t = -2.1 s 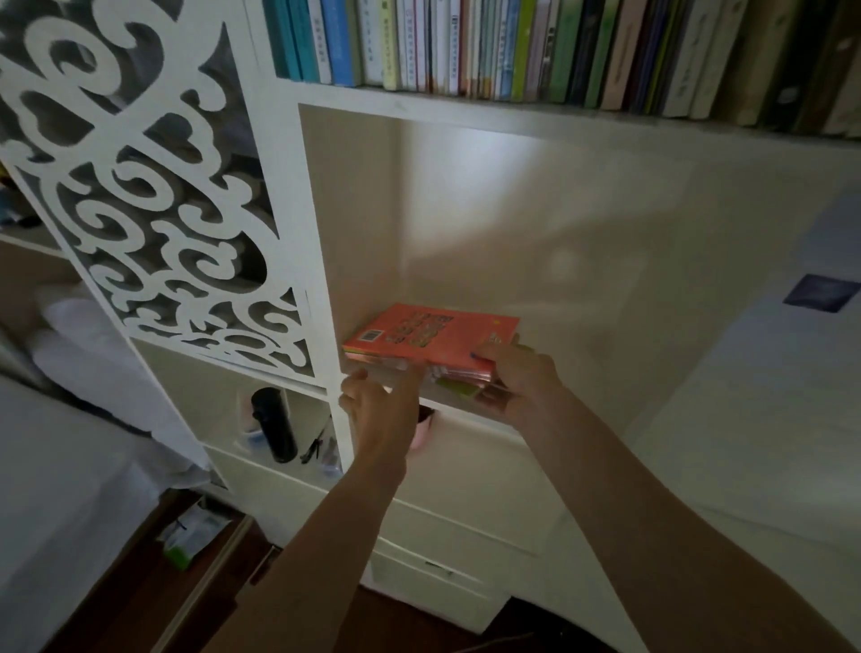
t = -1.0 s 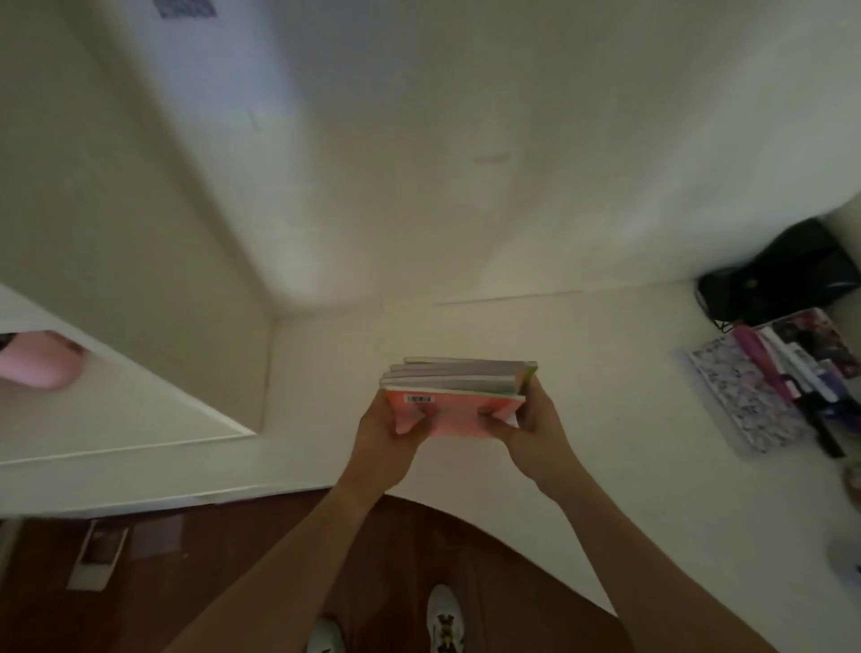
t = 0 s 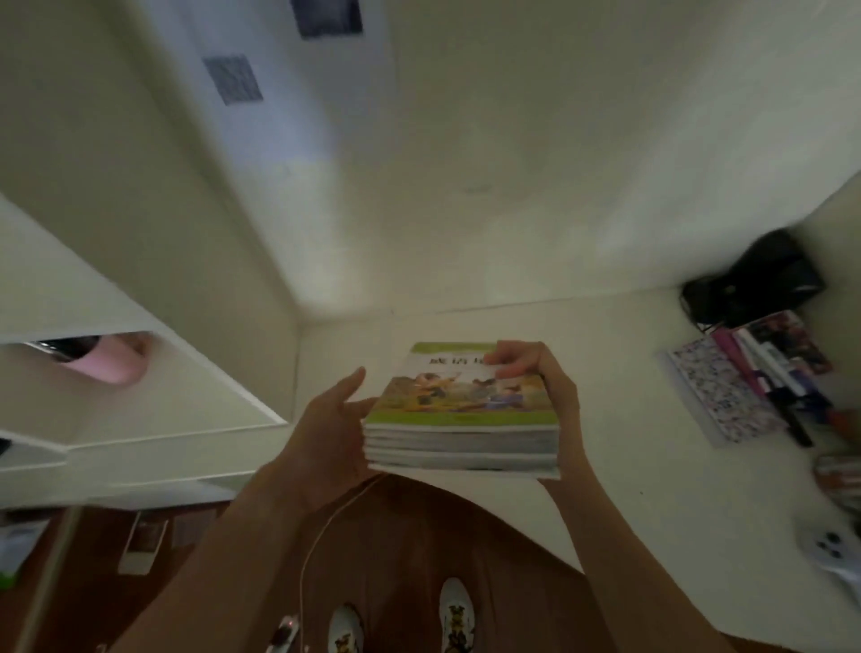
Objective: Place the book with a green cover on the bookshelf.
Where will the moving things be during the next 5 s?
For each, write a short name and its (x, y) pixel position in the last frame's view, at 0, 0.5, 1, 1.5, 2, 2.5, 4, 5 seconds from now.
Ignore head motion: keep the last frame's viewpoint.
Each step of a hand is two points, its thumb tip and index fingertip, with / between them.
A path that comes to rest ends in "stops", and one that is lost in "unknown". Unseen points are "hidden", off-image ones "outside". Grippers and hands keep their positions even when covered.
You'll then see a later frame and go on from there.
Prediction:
stack of books with green and orange covers: (464, 408) (127, 420) hidden hidden hidden hidden hidden hidden
left hand: (410, 400)/(433, 404) outside unknown
right hand: (507, 379)/(497, 379) (240, 375)/(262, 332) unknown

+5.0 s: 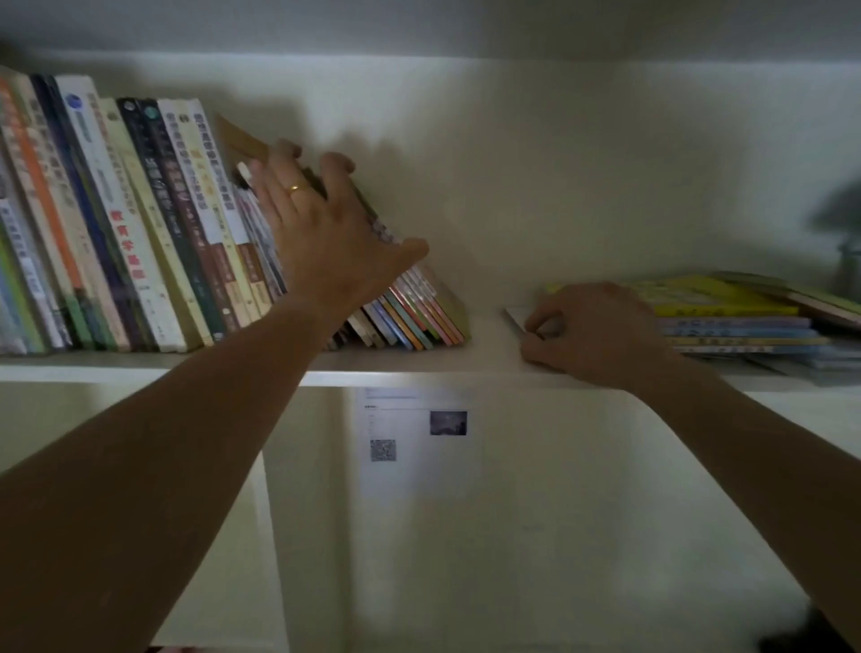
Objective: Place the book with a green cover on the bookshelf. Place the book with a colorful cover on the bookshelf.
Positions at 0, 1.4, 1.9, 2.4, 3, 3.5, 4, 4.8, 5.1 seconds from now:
stack of books with green and orange covers: (428, 299) (419, 263) stops
stack of blue and yellow books: (706, 314) (747, 322) (725, 303) (589, 213) (545, 185) (555, 162) (518, 149) (550, 181) (484, 134)
pink illustrated book bundle: (794, 296) (823, 272) outside outside (617, 244) (594, 211) (569, 209) (594, 227) (535, 179)
booklet stack with tan and blue cover: (700, 355) (619, 349) stops
left hand: (422, 239)/(341, 172) (727, 358)/(644, 294) (676, 318)/(680, 260) (546, 219)/(522, 227) (545, 217)/(518, 225) (581, 198)/(526, 227) (559, 213)/(506, 212) (608, 234)/(548, 210) (541, 212)/(485, 176)
right hand: (517, 343)/(529, 330) outside outside outside (657, 224)/(651, 206) (607, 220)/(577, 220) (585, 310)/(615, 213) (597, 273)/(580, 272) (548, 237)/(518, 224)

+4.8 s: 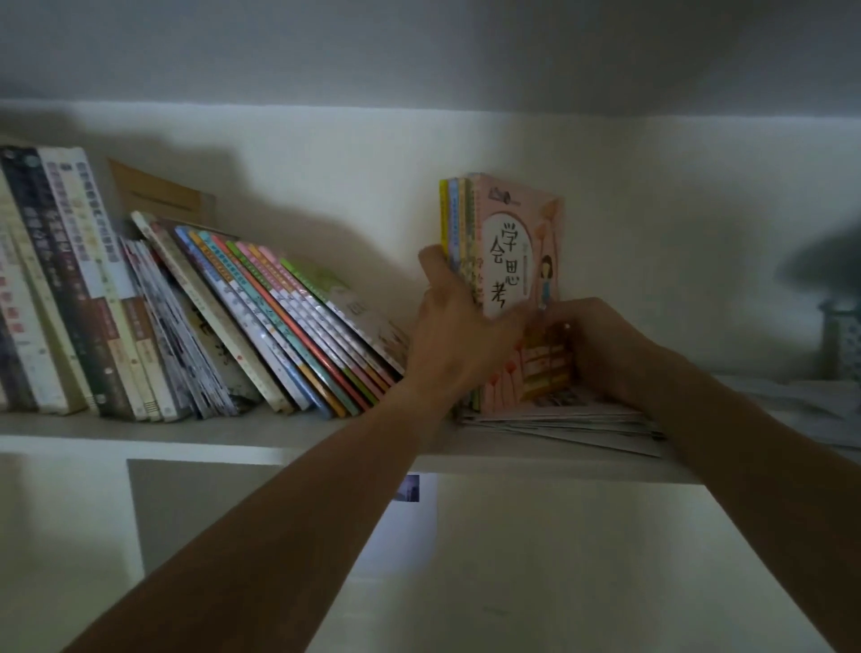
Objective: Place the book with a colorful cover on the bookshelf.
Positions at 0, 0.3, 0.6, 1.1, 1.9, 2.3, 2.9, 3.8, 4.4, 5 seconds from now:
stack of books with green and orange covers: (330, 320) (330, 320) (330, 320) (330, 320) (330, 320) (280, 297) (238, 260) (202, 349) (216, 320) (216, 320)
stack of blue and yellow books: (457, 236) (383, 185) (258, 223) (378, 353) (384, 364) (310, 285) (265, 241) (268, 327) (251, 282) (251, 282)
pink illustrated book bundle: (518, 283) (455, 232) (441, 271) (417, 338) (411, 340) (357, 274) (312, 239) (316, 303) (309, 292) (316, 283)
booklet stack with tan and blue cover: (565, 424) (565, 424) (565, 424) (565, 424) (565, 424) (582, 431) (415, 416) (388, 409) (459, 413) (521, 417)
bunch of thin brown and blue books: (235, 323) (235, 323) (235, 323) (235, 323) (235, 323) (235, 323) (183, 286) (212, 371) (142, 277) (142, 277)
left hand: (528, 292)/(464, 265) (454, 267)/(392, 228) (411, 273)/(321, 189) (313, 191)/(182, 112) (349, 231)/(328, 190) (475, 408)/(469, 361) (334, 404)/(318, 378) (270, 187)/(246, 194) (264, 256)/(188, 175) (513, 429)/(492, 378)
right hand: (527, 332)/(510, 330) (467, 293)/(443, 277) (401, 306)/(388, 330) (415, 327)/(417, 344) (436, 400)/(429, 349) (479, 418)/(471, 386) (321, 407)/(330, 408) (234, 373)/(293, 227) (277, 389)/(298, 293) (572, 542)/(574, 402)

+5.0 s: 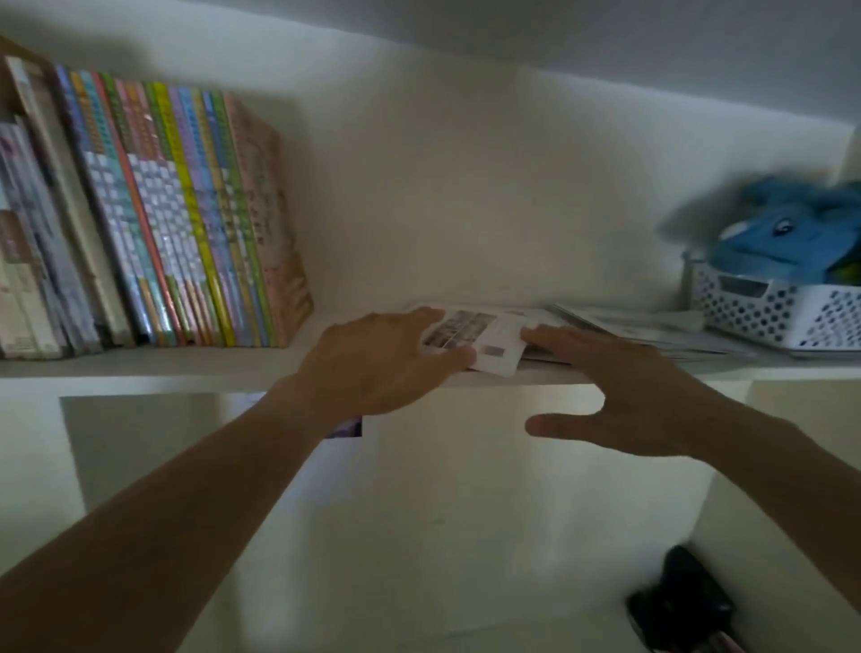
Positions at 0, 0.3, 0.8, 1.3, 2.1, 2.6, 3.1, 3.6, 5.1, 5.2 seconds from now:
booklet stack with tan and blue cover: (478, 339) (512, 334) (548, 329) (555, 316) (523, 314) (585, 281) outside outside outside outside
booklet stack with white and red cover: (646, 333) (646, 333) (664, 332) (639, 305) (590, 228) (720, 418) outside outside outside outside
left hand: (477, 344)/(452, 307) (525, 356)/(475, 318) (544, 352)/(539, 288) (540, 311)/(552, 292) (491, 343)/(515, 294) (505, 282)/(525, 250) outside outside outside outside
right hand: (528, 425)/(523, 322) (623, 347)/(627, 277) (695, 362)/(680, 327) (681, 310)/(656, 303) (624, 234)/(625, 217) unknown

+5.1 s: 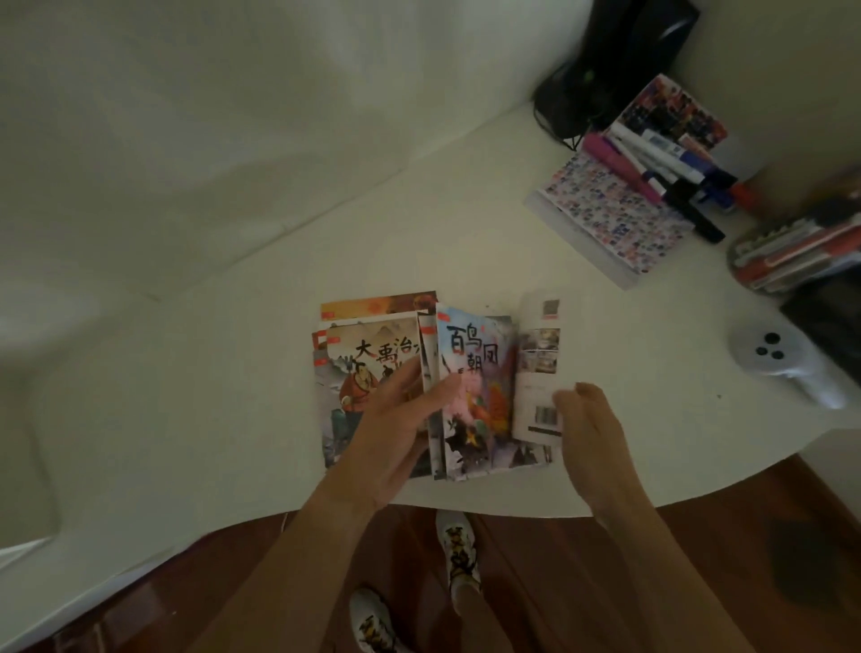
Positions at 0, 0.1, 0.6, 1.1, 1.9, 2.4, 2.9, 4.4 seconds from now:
booklet stack with tan and blue cover: (370, 377) (370, 377) (370, 377) (370, 377) (370, 377) (370, 377) (392, 390) (367, 399)
booklet stack with white and red cover: (495, 388) (497, 393) (501, 394) (555, 389) (588, 363) (593, 397) (566, 362) (568, 375)
left hand: (453, 382)/(458, 357) (458, 381)/(470, 369) (462, 372)/(467, 367) (477, 358)/(510, 367) (527, 374)/(530, 360) (528, 413)/(530, 388) (358, 382)/(305, 371) (348, 374)/(329, 365)
right hand: (558, 397)/(541, 399) (549, 401)/(525, 388) (552, 402)/(569, 327) (536, 403)/(551, 330) (598, 389)/(607, 365) (591, 417)/(609, 394) (584, 370)/(599, 361) (414, 368)/(431, 364)

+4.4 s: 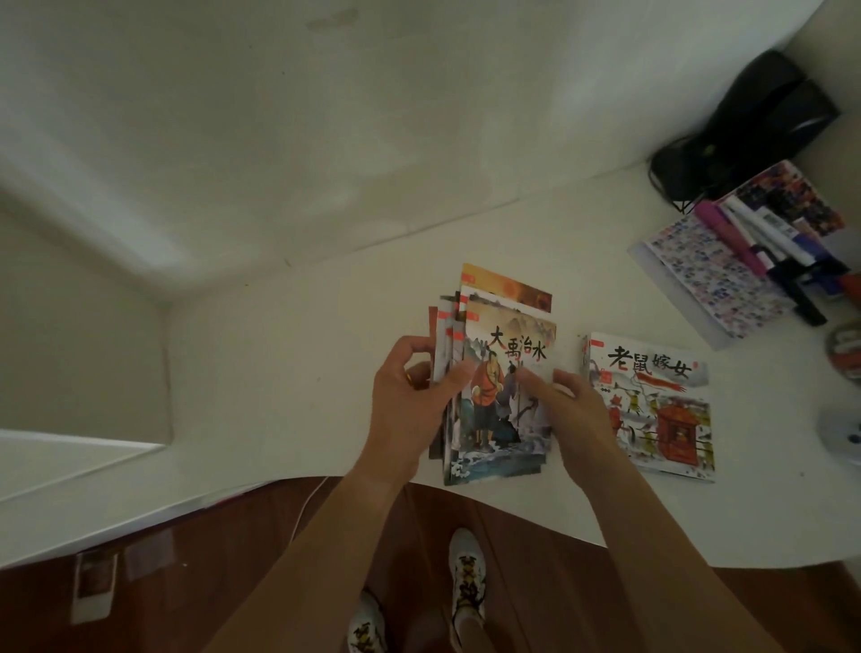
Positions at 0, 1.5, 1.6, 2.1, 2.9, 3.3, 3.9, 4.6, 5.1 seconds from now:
booklet stack with tan and blue cover: (495, 384) (537, 353) (525, 368) (524, 373) (522, 379) (534, 373) (664, 393) (637, 406) (509, 393)
booklet stack with white and red cover: (652, 407) (652, 407) (652, 407) (652, 407) (652, 407) (652, 407) (612, 387) (569, 366) (510, 370)
left hand: (473, 361)/(453, 350) (467, 375)/(449, 346) (456, 383)/(449, 357) (505, 386)/(484, 342) (490, 376)/(474, 353) (491, 390)/(480, 370) (633, 390)/(589, 379) (603, 407)/(592, 388) (473, 404)/(460, 352)
right hand: (516, 372)/(523, 375) (541, 376)/(552, 364) (529, 385)/(547, 372) (527, 414)/(548, 392) (556, 369)/(548, 370) (559, 377)/(576, 351) (686, 398)/(709, 413) (633, 424)/(641, 401) (517, 410)/(539, 369)

